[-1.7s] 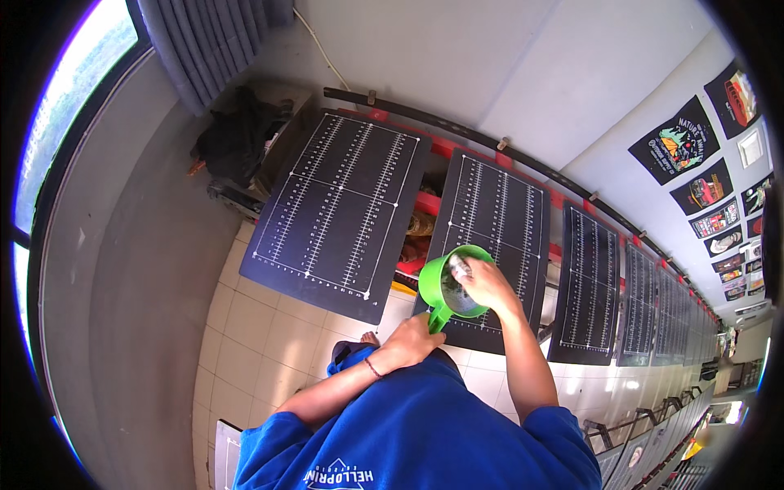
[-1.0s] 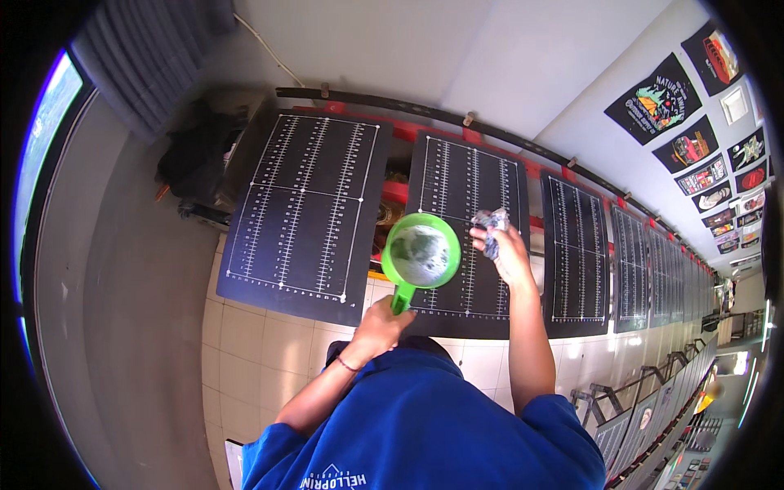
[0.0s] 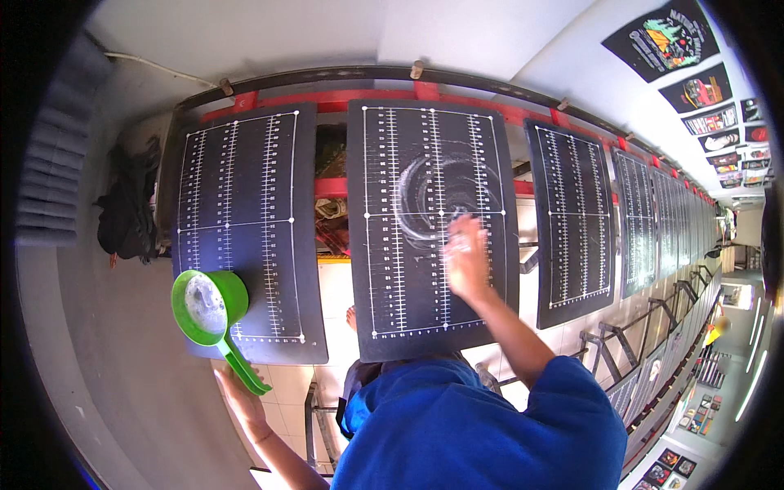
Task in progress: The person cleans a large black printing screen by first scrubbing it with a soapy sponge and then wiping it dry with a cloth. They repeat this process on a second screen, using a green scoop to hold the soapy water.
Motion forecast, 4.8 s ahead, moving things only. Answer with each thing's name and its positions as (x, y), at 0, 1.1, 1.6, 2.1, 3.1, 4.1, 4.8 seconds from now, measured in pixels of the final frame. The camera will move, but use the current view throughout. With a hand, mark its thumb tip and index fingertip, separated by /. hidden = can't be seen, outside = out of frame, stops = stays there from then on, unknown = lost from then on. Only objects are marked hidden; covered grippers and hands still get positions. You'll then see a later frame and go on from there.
left hand: (219, 369)/(234, 356) (241, 369)/(240, 365) (232, 352)/(235, 354) (228, 346)/(235, 350) (246, 317)/(245, 321) (246, 331)/(250, 336) (241, 331)/(246, 337)
right hand: (448, 239)/(455, 218) (349, 210)/(358, 179) (359, 110)/(368, 88) (492, 186)/(508, 170) (378, 328)/(396, 299) (338, 246)/(357, 215) (380, 337)/(397, 308)

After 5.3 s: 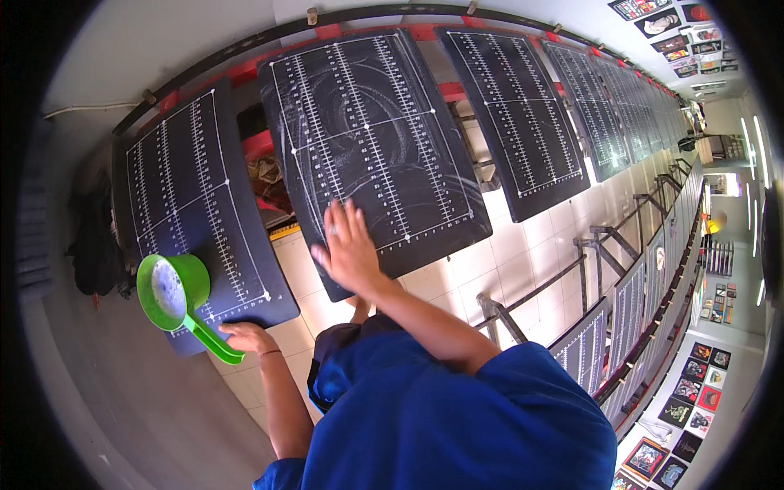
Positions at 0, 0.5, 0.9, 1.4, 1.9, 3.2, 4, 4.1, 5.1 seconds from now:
left hand: (216, 324)/(240, 329) (215, 323)/(223, 344) (221, 336)/(223, 356) (222, 348)/(235, 361) (224, 349)/(237, 362) (221, 343)/(235, 354) (225, 344)/(232, 358) (230, 348)/(236, 361) (225, 336)/(220, 355)
right hand: (315, 250)/(332, 210) (364, 122)/(395, 102) (426, 113)/(454, 103) (396, 108)/(416, 82) (373, 94)/(384, 67) (403, 58)/(414, 43) (275, 131)/(285, 99) (338, 164)/(331, 136) (294, 72)/(306, 53)

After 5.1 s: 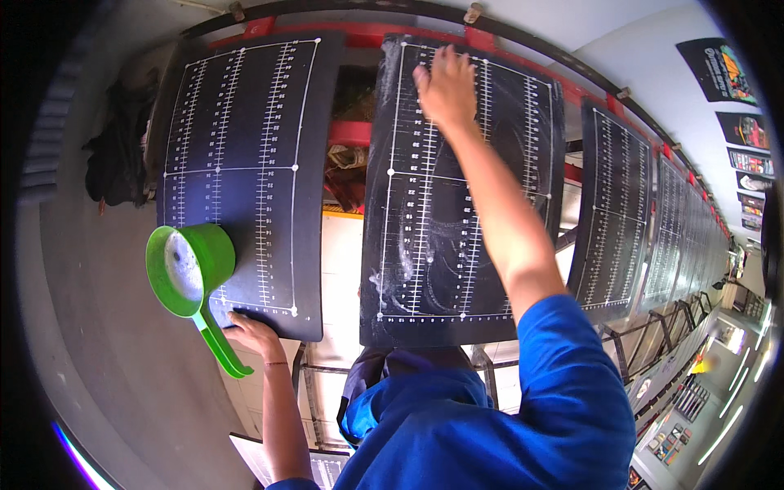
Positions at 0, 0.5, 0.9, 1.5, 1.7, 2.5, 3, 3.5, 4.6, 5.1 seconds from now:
left hand: (229, 312)/(216, 324) (228, 311)/(217, 324) (226, 314)/(220, 324) (221, 313)/(222, 321) (225, 316)/(225, 325) (221, 301)/(226, 312) (226, 304)/(223, 317) (228, 299)/(235, 307) (243, 298)/(238, 300) (246, 292)/(241, 291)
right hand: (420, 68)/(442, 51) (451, 89)/(474, 71) (468, 115)/(491, 92) (512, 114)/(534, 100) (473, 269)/(497, 236) (539, 150)/(559, 137) (426, 312)/(458, 275) (433, 311)/(460, 286) (349, 238)/(363, 204) (387, 319)/(377, 294)

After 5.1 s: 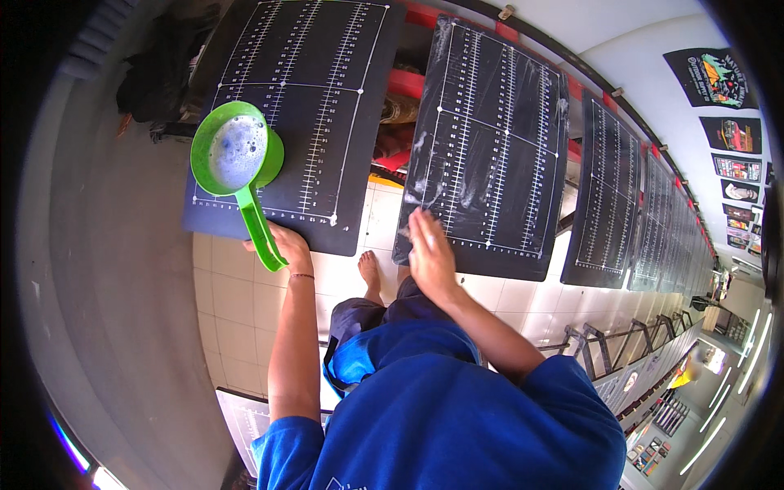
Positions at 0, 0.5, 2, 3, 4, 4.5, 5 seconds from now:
left hand: (266, 218)/(257, 221) (269, 230)/(252, 225) (242, 243)/(231, 259) (243, 212)/(234, 236) (249, 217)/(241, 241) (242, 230)/(230, 247) (240, 238)/(234, 255)
right hand: (416, 247)/(414, 215) (444, 238)/(451, 211) (479, 37)/(489, 26) (442, 215)/(471, 196) (539, 151)/(569, 156) (540, 115)/(563, 114) (530, 112)/(546, 100)

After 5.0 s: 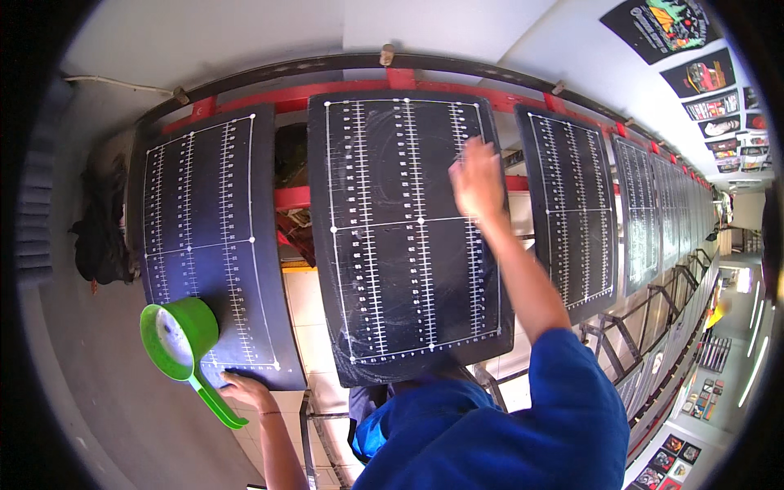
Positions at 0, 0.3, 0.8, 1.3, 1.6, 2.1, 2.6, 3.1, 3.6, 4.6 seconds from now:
green plastic scoop with handle: (179, 338) (179, 338) (179, 338) (179, 338) (179, 338) (179, 338) (179, 338) (179, 338) (173, 338) (165, 404)
left hand: (219, 372)/(222, 381) (221, 372)/(216, 386) (222, 372)/(214, 386) (223, 373)/(218, 383) (225, 374)/(219, 387) (222, 378)/(223, 388) (219, 363)/(217, 376) (234, 383)/(251, 369) (220, 377)/(236, 377) (205, 432)/(213, 427)
right hand: (455, 167)/(471, 142) (385, 92)/(411, 79) (323, 243)/(325, 206) (313, 145)/(323, 115) (301, 200)/(307, 165) (390, 95)/(403, 75) (499, 268)/(514, 245) (357, 345)/(379, 321) (356, 360)/(351, 346) (150, 380)/(149, 374)

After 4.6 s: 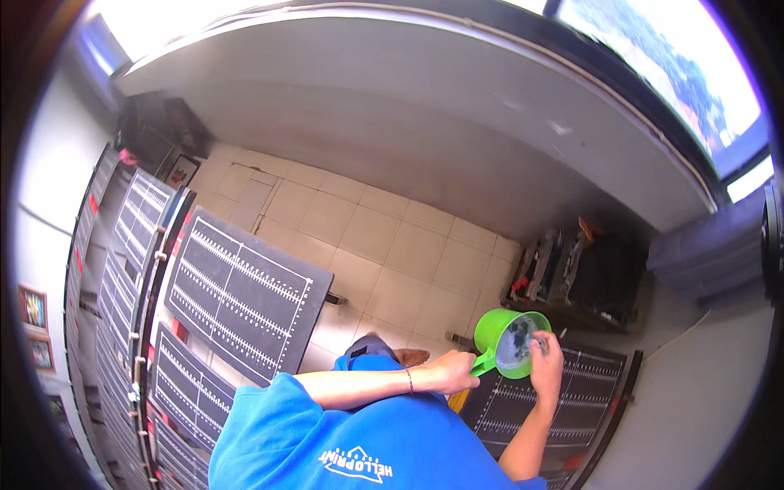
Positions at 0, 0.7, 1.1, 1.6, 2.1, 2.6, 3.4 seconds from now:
green plastic scoop with handle: (511, 342) (306, 279) (209, 287) (217, 288) hidden hidden hidden
left hand: (476, 381)/(465, 374) (301, 338)/(298, 342) (217, 321)/(215, 330) (205, 317)/(212, 326) (367, 266)/(358, 266) (459, 280)/(454, 276) (419, 261)/(415, 264)
right hand: (534, 342)/(535, 337) (524, 376)/(543, 372) (545, 346)/(566, 347) (558, 350)/(576, 359) (580, 390)/(589, 406) (538, 351)/(555, 366) (617, 349)/(626, 360)

